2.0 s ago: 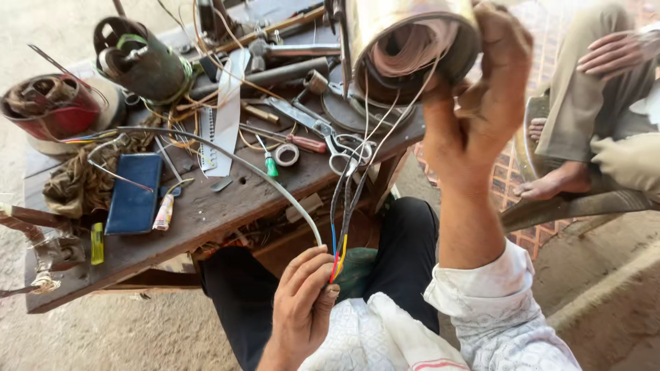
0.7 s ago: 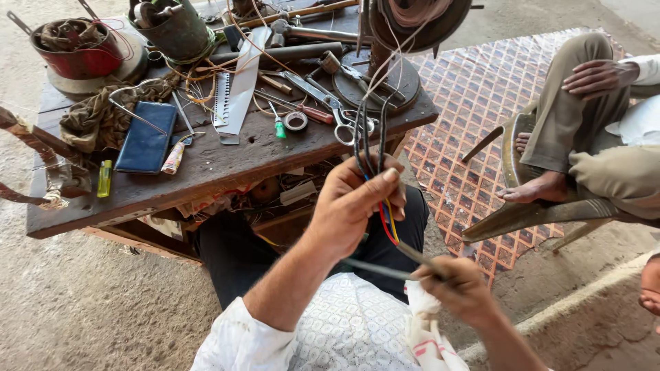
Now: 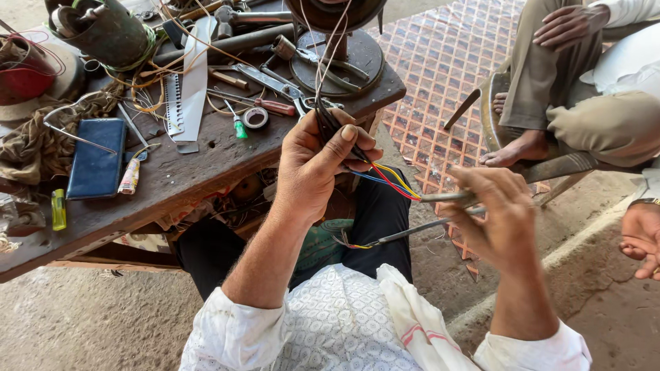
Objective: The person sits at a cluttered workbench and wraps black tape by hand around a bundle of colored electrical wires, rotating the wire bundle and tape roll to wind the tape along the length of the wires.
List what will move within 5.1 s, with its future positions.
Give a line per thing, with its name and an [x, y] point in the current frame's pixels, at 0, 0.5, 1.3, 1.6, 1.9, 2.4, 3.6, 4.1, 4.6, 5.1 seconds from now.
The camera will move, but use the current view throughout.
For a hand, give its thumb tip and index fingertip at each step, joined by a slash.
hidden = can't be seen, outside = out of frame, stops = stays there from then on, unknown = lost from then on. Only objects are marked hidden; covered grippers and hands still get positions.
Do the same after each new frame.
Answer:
grey cable with colored wires: [412, 196] [364, 208] [4, 149] [83, 138] [219, 204] [279, 213] [276, 219] [277, 224] [276, 231] [285, 228]
black tape roll: [256, 117] [256, 117] [256, 117] [256, 117] [268, 144] [295, 202] [307, 223] [317, 216] [324, 229] [328, 232]
left hand: [349, 128]/[352, 126] [331, 175]/[343, 142] [7, 186]/[59, 147] [65, 166]/[108, 141] [205, 215]/[223, 202] [263, 211]/[265, 190] [257, 224]/[267, 221] [257, 230]/[268, 224] [273, 249]/[264, 234] [280, 244]/[276, 219]
right hand: [447, 202]/[460, 171] [370, 213]/[377, 207] [265, 131]/[262, 116] [241, 131]/[243, 104] [245, 135]/[260, 126] [294, 220]/[290, 206] [300, 243]/[297, 229] [309, 239]/[300, 219] [312, 255]/[308, 236] [314, 262]/[312, 243]

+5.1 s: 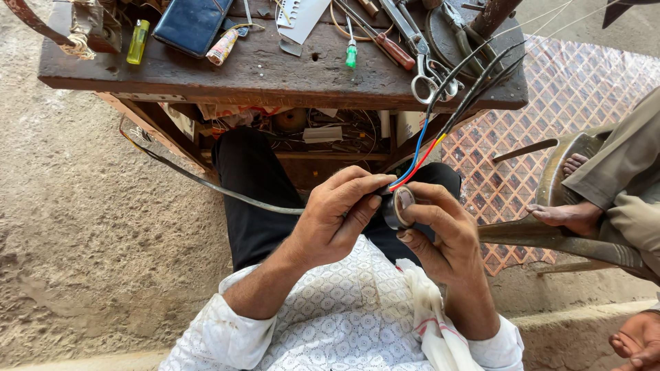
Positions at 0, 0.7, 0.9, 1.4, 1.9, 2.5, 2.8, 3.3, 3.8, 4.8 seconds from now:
grey cable with colored wires: [394, 188] [364, 168] [377, 176] [376, 171] [386, 177] [391, 174] [401, 169] [389, 168] [392, 175] [383, 166]
black tape roll: [399, 207] [352, 145] [379, 158] [387, 196] [374, 205] [371, 181] [380, 182] [395, 184] [403, 206] [392, 169]
left hand: [378, 199]/[391, 175] [355, 173]/[371, 188] [361, 167]/[369, 202] [365, 180]/[366, 175] [356, 195]/[382, 167] [376, 196]/[383, 176] [386, 187]/[373, 187] [383, 179]/[373, 171] [379, 182]/[386, 161] [380, 177]/[373, 171]
right hand: [397, 232]/[404, 213] [402, 180]/[406, 166] [399, 155]/[393, 129] [388, 183]/[379, 167] [396, 197]/[385, 175] [388, 196]/[408, 137] [380, 152]/[384, 126] [393, 169]/[380, 157] [407, 187]/[394, 168] [400, 164]/[383, 139]

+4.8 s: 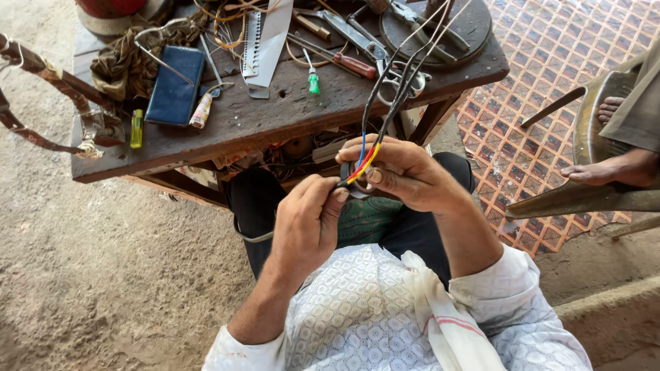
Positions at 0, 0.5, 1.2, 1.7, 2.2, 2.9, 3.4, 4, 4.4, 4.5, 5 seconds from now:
grey cable with colored wires: [351, 179] [352, 181] [366, 174] [358, 164] [371, 154] [357, 169] [357, 160] [369, 150] [350, 151] [352, 149] [365, 152]
black tape roll: [357, 181] [377, 201] [356, 168] [378, 188] [353, 153] [361, 171] [376, 177] [333, 153] [378, 169] [373, 171] [352, 135]
left hand: [349, 191]/[343, 186] [341, 188]/[339, 175] [366, 189]/[356, 192] [347, 176]/[347, 158] [363, 184]/[353, 186] [344, 163]/[350, 198] [349, 174]/[349, 153] [361, 180]/[352, 175] [343, 163]/[339, 150] [344, 164]/[343, 147] [360, 167]/[346, 173]
right hand: [366, 173]/[345, 154] [371, 184]/[361, 177] [353, 156]/[343, 141] [385, 163]/[365, 168] [360, 146]/[354, 120] [372, 157]/[339, 149] [387, 160]/[369, 150] [355, 150]/[341, 139] [378, 151]/[359, 156] [386, 155]/[364, 160] [347, 134]/[353, 112]

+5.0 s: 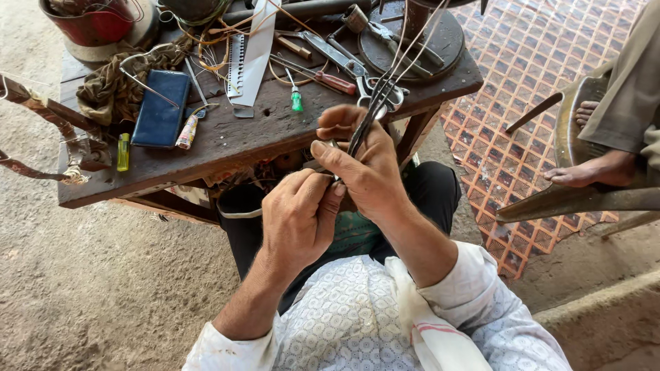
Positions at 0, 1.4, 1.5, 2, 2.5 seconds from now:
grey cable with colored wires: [344, 168] [344, 169] [344, 164] [338, 161] [344, 149]
black tape roll: [332, 153] [334, 159] [334, 160] [362, 182] [329, 163]
left hand: [340, 183]/[328, 189] [336, 177]/[335, 187] [334, 175]/[331, 183] [330, 172]/[323, 156] [332, 177]/[335, 169]
right hand: [327, 152]/[332, 130] [357, 154]/[322, 139] [347, 162]/[317, 144] [363, 161]/[347, 159] [359, 172]/[353, 129]

